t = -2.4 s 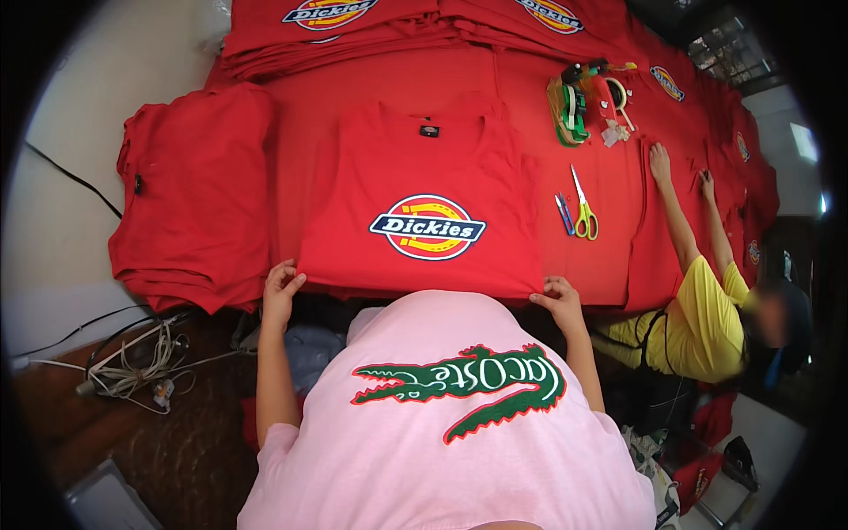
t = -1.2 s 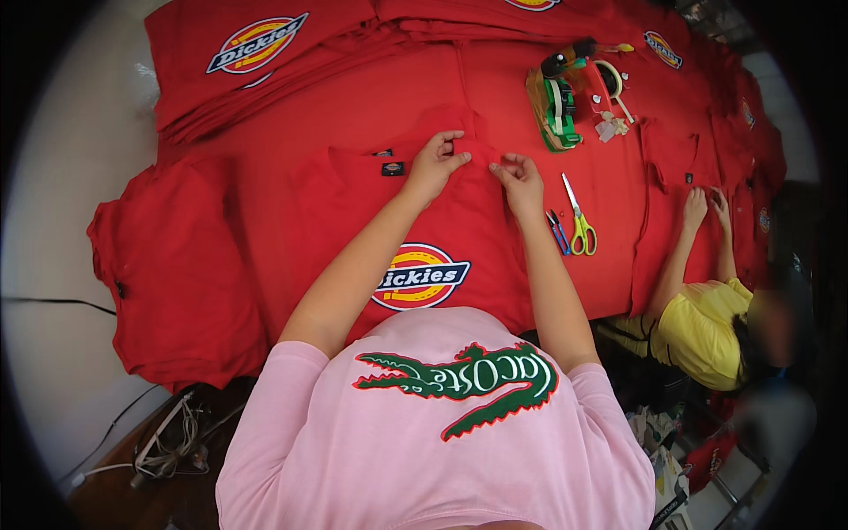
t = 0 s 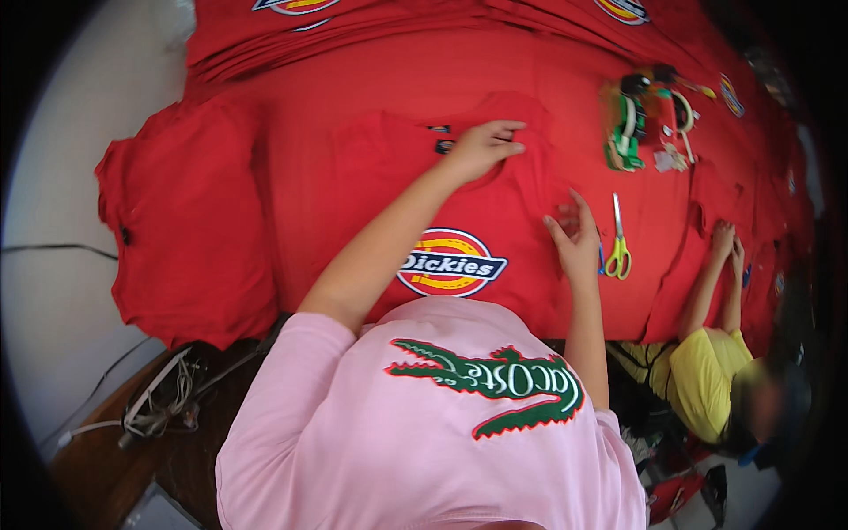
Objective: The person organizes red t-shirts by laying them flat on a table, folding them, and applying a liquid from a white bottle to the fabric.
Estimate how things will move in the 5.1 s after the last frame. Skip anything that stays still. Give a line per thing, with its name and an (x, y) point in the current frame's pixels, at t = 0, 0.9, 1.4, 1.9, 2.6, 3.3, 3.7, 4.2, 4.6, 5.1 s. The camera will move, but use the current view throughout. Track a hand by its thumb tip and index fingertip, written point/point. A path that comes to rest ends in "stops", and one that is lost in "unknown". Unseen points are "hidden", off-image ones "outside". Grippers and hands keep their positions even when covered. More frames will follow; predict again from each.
left hand: (517, 148)/(523, 127) (393, 156)/(375, 118) (340, 264)/(324, 242) (322, 249)/(315, 228) (414, 176)/(393, 135) (461, 203)/(445, 195) (394, 208)/(381, 164) (440, 235)/(442, 196) (426, 169)/(388, 121) (363, 253)/(332, 223)
right hand: (555, 221)/(574, 194) (526, 160)/(538, 127) (554, 278)/(562, 274) (561, 279)/(569, 273) (512, 161)/(530, 132) (529, 134)/(527, 106) (495, 200)/(515, 168) (496, 183)/(517, 151) (505, 143)/(534, 113) (484, 285)/(490, 253)

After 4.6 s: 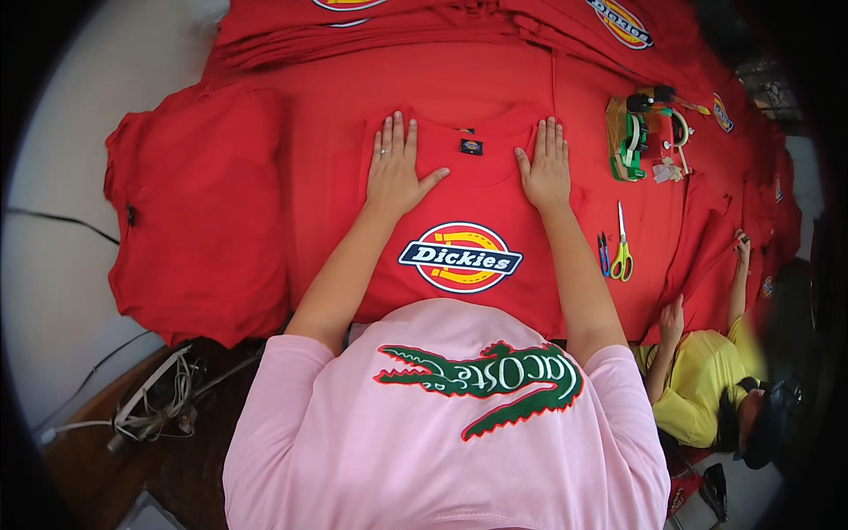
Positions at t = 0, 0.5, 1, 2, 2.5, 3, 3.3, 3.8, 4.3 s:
red tank top with Dickies logo: (462, 225) (462, 216) (458, 205) (442, 420) (287, 474) (325, 445) (325, 441) (318, 451) (318, 451)
left hand: (447, 168)/(412, 119) (378, 250)/(349, 217) (348, 285)/(334, 279) (316, 477)/(308, 469) outside (368, 483)/(363, 478) (301, 463)/(285, 465) (406, 386)/(396, 374) (389, 371)/(379, 363)
right hand: (519, 148)/(547, 121) (496, 283)/(504, 251) (549, 310)/(554, 310) (641, 343)/(627, 330) (323, 447)/(325, 445) (420, 366)/(425, 356) (481, 342)/(485, 341) (529, 340)/(530, 337) (575, 282)/(572, 277)

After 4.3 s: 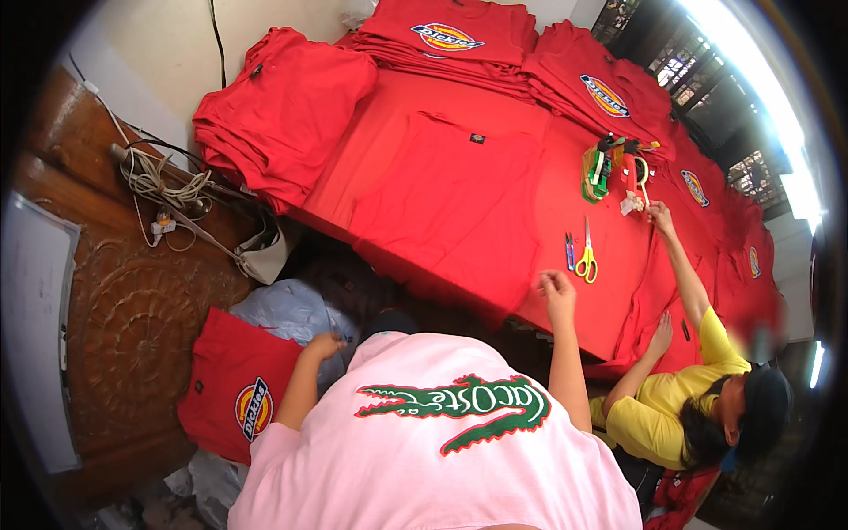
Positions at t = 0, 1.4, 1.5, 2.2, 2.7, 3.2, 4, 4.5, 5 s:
plain red tank top: (453, 212) (466, 233) (466, 230) (463, 223) (456, 217) (454, 210) (459, 207) (440, 191) (445, 197)
blue thread snips: (570, 253) (565, 266) (566, 268) (536, 245) (503, 254) (504, 263) (546, 162) (457, 114) (499, 117)
left hand: (344, 346)/(338, 338) (534, 154)/(543, 150) (535, 149)/(542, 146) (490, 133)/(492, 134) (449, 141)/(448, 146) (443, 140)/(444, 139) (428, 151)/(430, 146) (363, 212)/(355, 205) (366, 216)/(355, 209)
right hand: (542, 276)/(540, 274) (564, 279)/(573, 275) (564, 281)/(572, 277) (531, 254)/(537, 250) (497, 264)/(502, 246) (502, 273)/(503, 262) (535, 161)/(542, 162) (442, 115)/(444, 119) (489, 124)/(483, 120)

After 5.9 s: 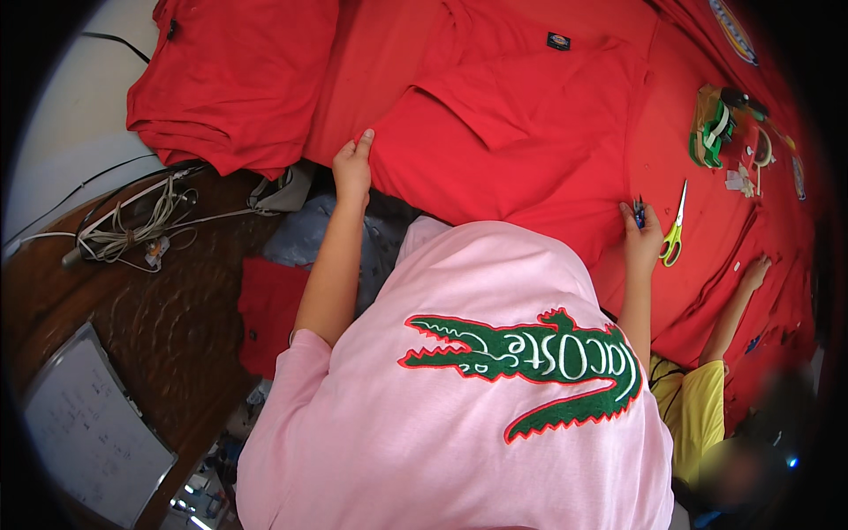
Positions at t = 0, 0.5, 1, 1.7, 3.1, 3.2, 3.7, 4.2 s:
plain red tank top: (517, 146) (515, 149) (554, 132) (538, 133) (539, 165) (543, 155) (525, 139) (525, 139)
blue thread snips: (639, 213) (662, 228) (740, 197) (650, 259) (674, 212) (676, 204) (676, 193) (676, 193)
left hand: (370, 131)/(376, 139) (441, 78)/(427, 64) outside (411, 103)/(405, 94) (539, 75)/(550, 42) (539, 39)/(538, 9) (416, 15)/outside (368, 69)/(354, 54)
right hand: (623, 205)/(630, 211) (640, 210)/(640, 211) (726, 174)/(727, 175) (641, 240)/(639, 243) (667, 215)/(679, 203) (666, 213)/(680, 200) (732, 163)/(741, 172) (741, 149)/(748, 153)

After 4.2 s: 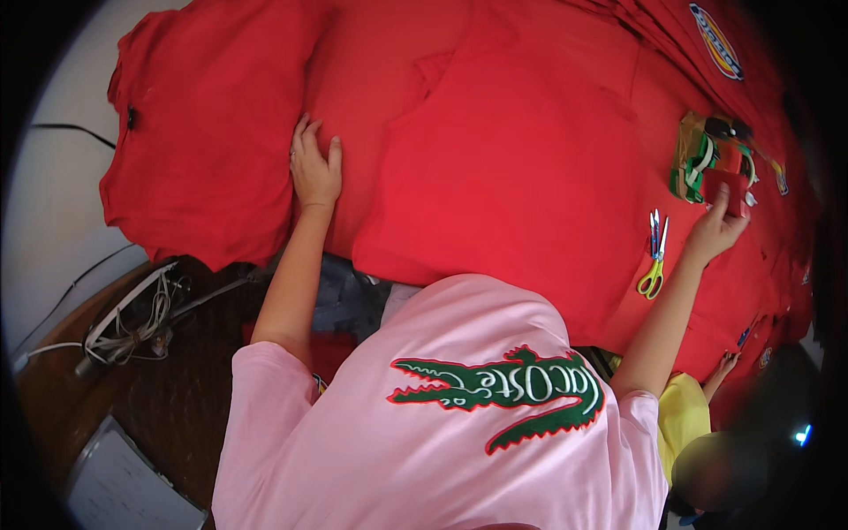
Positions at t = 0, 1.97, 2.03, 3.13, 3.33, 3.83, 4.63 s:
small bottle with white nozzle: (726, 192) (528, 106) (527, 106) (578, 126) (576, 141) (587, 115) (613, 231)
right hand: (724, 184)/(731, 185) (545, 112)/(524, 93) (542, 112)/(521, 94) (592, 143)/(578, 117) (592, 153)/(578, 128) (599, 131)/(585, 105) (621, 244)/(616, 220)

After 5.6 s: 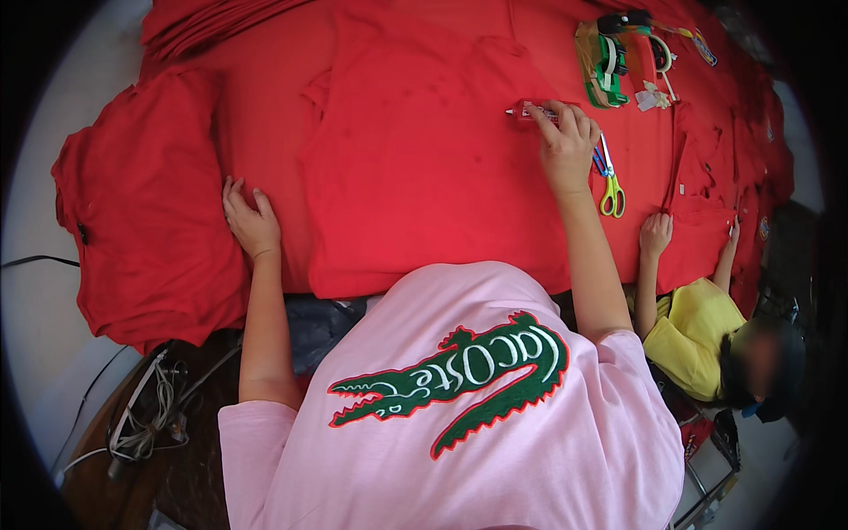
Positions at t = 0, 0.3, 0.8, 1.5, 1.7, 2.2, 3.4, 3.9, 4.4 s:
small bottle with white nozzle: (534, 113) (533, 119) (471, 133) (442, 145) (447, 143) (576, 171) (602, 204) (599, 189) (603, 164)
yellow-handled scissors: (611, 184) (611, 184) (611, 184) (611, 184) (611, 184) (611, 184) (611, 184) (611, 184) (618, 141)
right hand: (548, 127)/(532, 105) (547, 132)/(528, 111) (489, 141)/(465, 125) (453, 152)/(435, 135) (455, 149)/(438, 136) (575, 185)/(584, 166) (592, 206)/(613, 209) (589, 190)/(612, 191) (596, 165)/(616, 167)

